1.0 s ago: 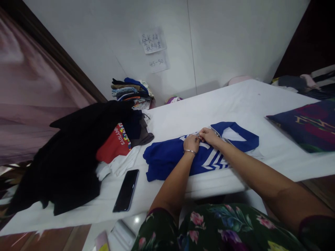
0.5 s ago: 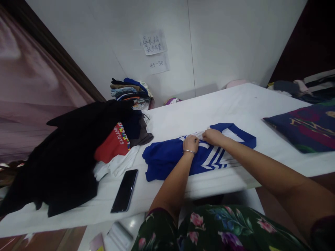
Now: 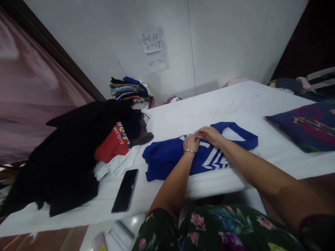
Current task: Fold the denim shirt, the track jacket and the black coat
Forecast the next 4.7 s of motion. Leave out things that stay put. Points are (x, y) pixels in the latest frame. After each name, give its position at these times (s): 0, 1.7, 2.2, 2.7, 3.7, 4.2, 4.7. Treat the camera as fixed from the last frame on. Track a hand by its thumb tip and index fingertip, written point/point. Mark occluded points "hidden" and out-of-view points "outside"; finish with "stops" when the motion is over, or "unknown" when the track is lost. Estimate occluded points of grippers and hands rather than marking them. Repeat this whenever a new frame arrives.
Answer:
left hand: (197, 139)/(198, 139) (176, 147)/(174, 141) (177, 147)/(174, 142) (162, 151)/(157, 145) (156, 150)/(149, 150) (157, 149)/(151, 148) unknown

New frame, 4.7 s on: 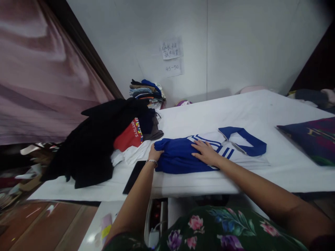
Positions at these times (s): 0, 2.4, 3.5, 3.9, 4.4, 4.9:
right hand: (192, 155)/(191, 146) (250, 135)/(248, 134) (255, 133)/(246, 123) (249, 137)/(247, 126) (258, 136)/(254, 134) (229, 145)/(227, 134)

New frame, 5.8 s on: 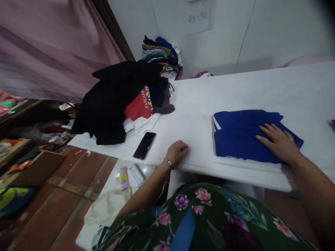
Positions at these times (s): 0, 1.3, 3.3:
left hand: (188, 150)/(189, 149) (200, 145)/(195, 148) (236, 127)/(233, 122)
right hand: (258, 136)/(258, 127) (260, 134)/(258, 127) (303, 129)/(302, 123)

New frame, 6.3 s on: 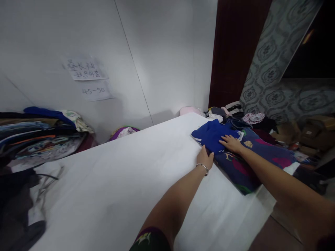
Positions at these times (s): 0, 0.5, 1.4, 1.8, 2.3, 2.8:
left hand: (212, 153)/(205, 144) (209, 145)/(203, 141) (191, 149)/(190, 144) (196, 148)/(199, 139) (195, 150)/(197, 141) (193, 166)/(192, 159)
right hand: (221, 143)/(218, 141) (215, 145)/(213, 140) (211, 141)/(211, 138) (209, 152)/(209, 150) (209, 153)/(208, 152) (207, 152)/(205, 148)

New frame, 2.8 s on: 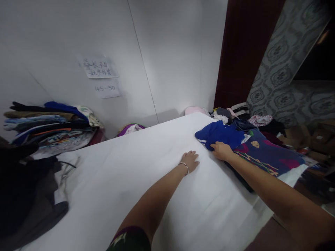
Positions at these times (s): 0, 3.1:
blue and white track jacket: (219, 136) (190, 155)
left hand: (199, 162)/(198, 156) outside
right hand: (214, 150)/(211, 146) outside

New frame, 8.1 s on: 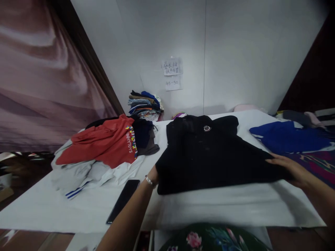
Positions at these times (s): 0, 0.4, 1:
black buttoned coat: (209, 155) (214, 168) (210, 167)
right hand: (267, 160)/(265, 156) (268, 181)/(267, 172) (220, 181)/(215, 172)

